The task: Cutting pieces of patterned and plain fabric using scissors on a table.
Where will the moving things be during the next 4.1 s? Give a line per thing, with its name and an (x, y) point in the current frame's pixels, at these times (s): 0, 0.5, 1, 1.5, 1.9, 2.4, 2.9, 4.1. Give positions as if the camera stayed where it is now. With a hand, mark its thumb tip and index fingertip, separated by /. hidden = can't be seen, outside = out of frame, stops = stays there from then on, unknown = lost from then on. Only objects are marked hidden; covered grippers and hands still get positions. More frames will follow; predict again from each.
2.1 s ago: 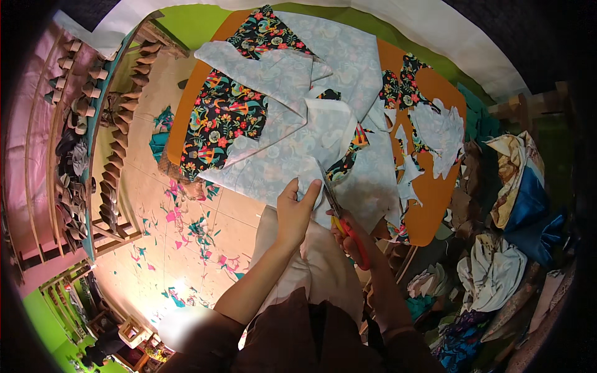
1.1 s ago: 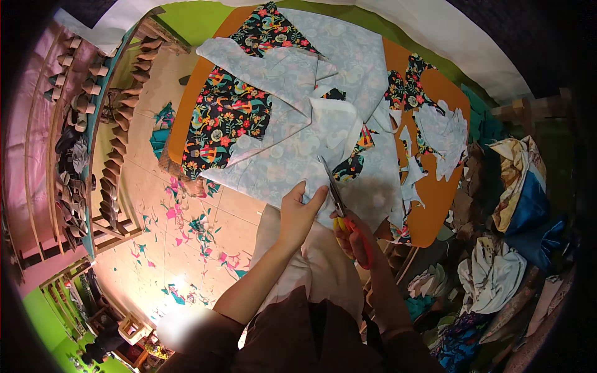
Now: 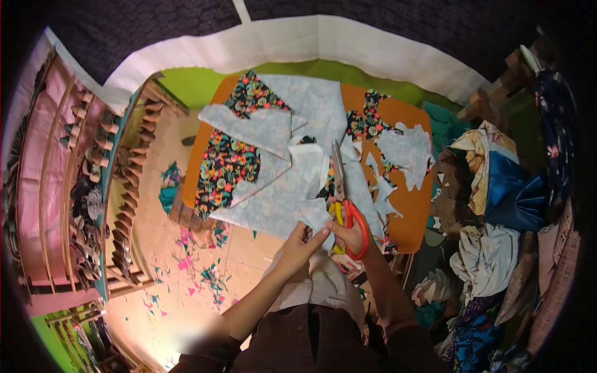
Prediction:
red and yellow handled scissors: (342, 200) (355, 198) (348, 178) (359, 174) (368, 178) (368, 178) (363, 180) (370, 187)
large floral fabric with pale backing: (284, 175) (282, 154) (280, 133) (285, 130) (284, 135) (288, 132) (281, 131) (287, 139)
left hand: (326, 230)/(321, 221) (324, 169)/(325, 165) (330, 123)/(329, 130) (344, 119)/(343, 117) (344, 121)/(343, 119) (353, 121)/(351, 120) (354, 123)/(351, 119) (355, 133)/(352, 127)
right hand: (329, 223)/(333, 200) (362, 237)/(344, 197) (338, 237)/(338, 171) (350, 186)/(343, 168) (367, 228)/(352, 173) (372, 177)/(353, 176) (355, 196)/(349, 177) (372, 197)/(352, 184)

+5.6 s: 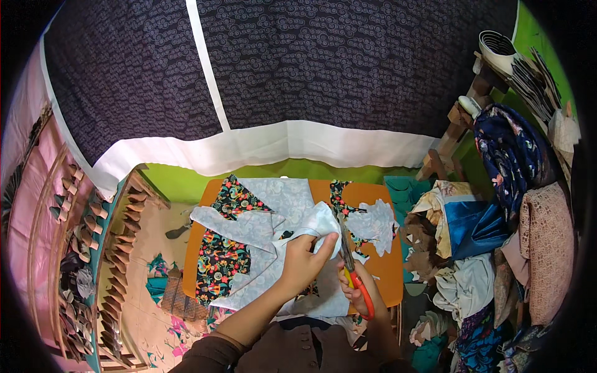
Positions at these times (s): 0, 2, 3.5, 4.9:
left hand: (332, 238)/(330, 234) (334, 243)/(332, 223) (335, 242)/(326, 218) (337, 251)/(325, 216)
right hand: (362, 275)/(338, 265) (355, 300)/(338, 268) (361, 287)/(336, 270) (362, 293)/(340, 272)

